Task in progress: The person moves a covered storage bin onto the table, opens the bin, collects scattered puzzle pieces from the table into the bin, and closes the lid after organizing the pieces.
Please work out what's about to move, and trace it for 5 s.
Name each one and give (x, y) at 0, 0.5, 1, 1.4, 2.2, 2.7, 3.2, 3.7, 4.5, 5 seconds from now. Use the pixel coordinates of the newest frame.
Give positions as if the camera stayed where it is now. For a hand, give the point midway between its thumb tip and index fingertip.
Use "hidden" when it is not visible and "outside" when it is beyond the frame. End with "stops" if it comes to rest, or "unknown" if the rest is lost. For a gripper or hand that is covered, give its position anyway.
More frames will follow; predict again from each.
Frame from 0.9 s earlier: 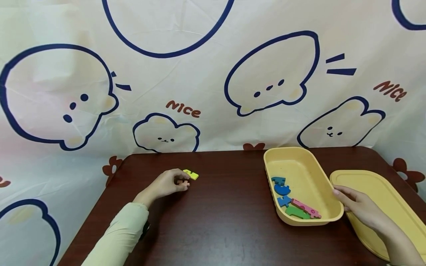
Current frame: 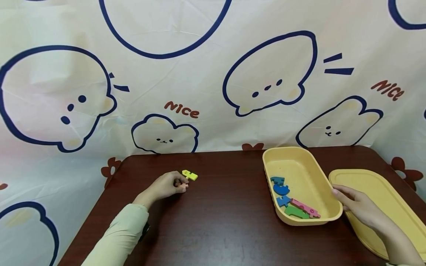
peach puzzle piece: (184, 185) (186, 184) (190, 182) (193, 182) (202, 183) (208, 182) (215, 181) (221, 181) (237, 181) (243, 179)
left hand: (182, 186) (184, 186) (188, 184) (191, 183) (201, 184) (207, 183) (214, 182) (221, 182) (237, 182) (243, 181)

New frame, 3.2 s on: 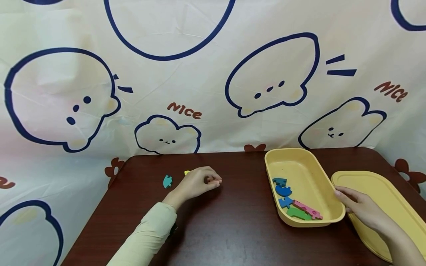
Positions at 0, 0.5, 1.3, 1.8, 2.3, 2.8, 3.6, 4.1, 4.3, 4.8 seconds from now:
peach puzzle piece: (217, 182) (224, 181) (239, 181) (245, 180) (255, 180) (265, 180) (284, 184) (292, 188) (295, 189) (299, 192)
left hand: (216, 183) (223, 183) (239, 183) (245, 182) (255, 181) (267, 182) (285, 187) (293, 190) (296, 191) (300, 194)

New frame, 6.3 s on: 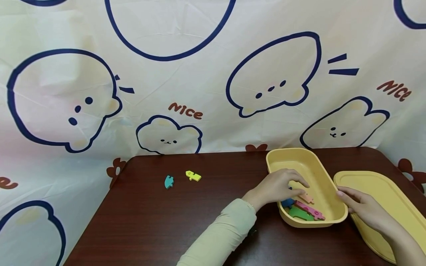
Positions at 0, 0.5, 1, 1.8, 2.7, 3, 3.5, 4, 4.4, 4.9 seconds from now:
left hand: (302, 191) (295, 189) (284, 189) (257, 188) (220, 182) (215, 180) (202, 176) (196, 173) (194, 176) (192, 177)

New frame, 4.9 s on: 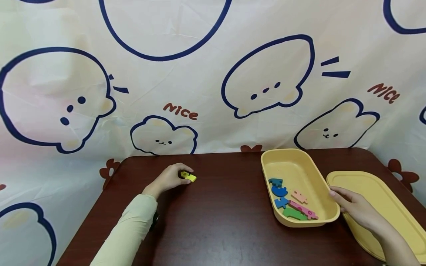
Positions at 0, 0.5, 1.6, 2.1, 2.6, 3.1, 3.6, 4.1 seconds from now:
yellow puzzle piece: (188, 177) (189, 177) (191, 175) (196, 174) (203, 176) (210, 178) (217, 179) (228, 176)
left hand: (187, 177) (188, 178) (189, 176) (196, 175) (203, 177) (210, 179) (217, 180) (228, 178)

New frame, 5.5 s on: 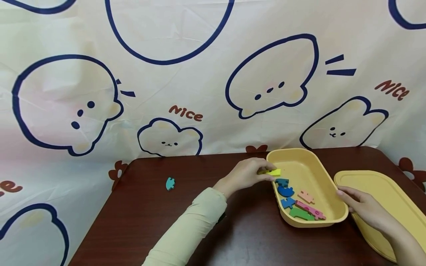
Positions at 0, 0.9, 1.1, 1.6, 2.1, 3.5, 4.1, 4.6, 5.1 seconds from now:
yellow puzzle piece: (272, 172) (286, 171) (286, 170) (284, 170) (277, 173) stops
left hand: (271, 174) (286, 173) (285, 173) (284, 172) (284, 171) (263, 171) (243, 176) (232, 177) (221, 177)

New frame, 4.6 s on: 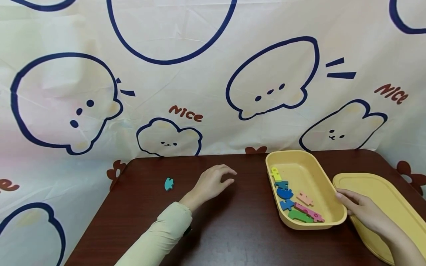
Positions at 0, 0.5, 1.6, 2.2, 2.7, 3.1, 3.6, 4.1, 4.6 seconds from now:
left hand: (231, 178) (221, 178) (197, 179) (179, 176) (170, 180) (168, 182) (168, 184) (167, 182) (169, 180)

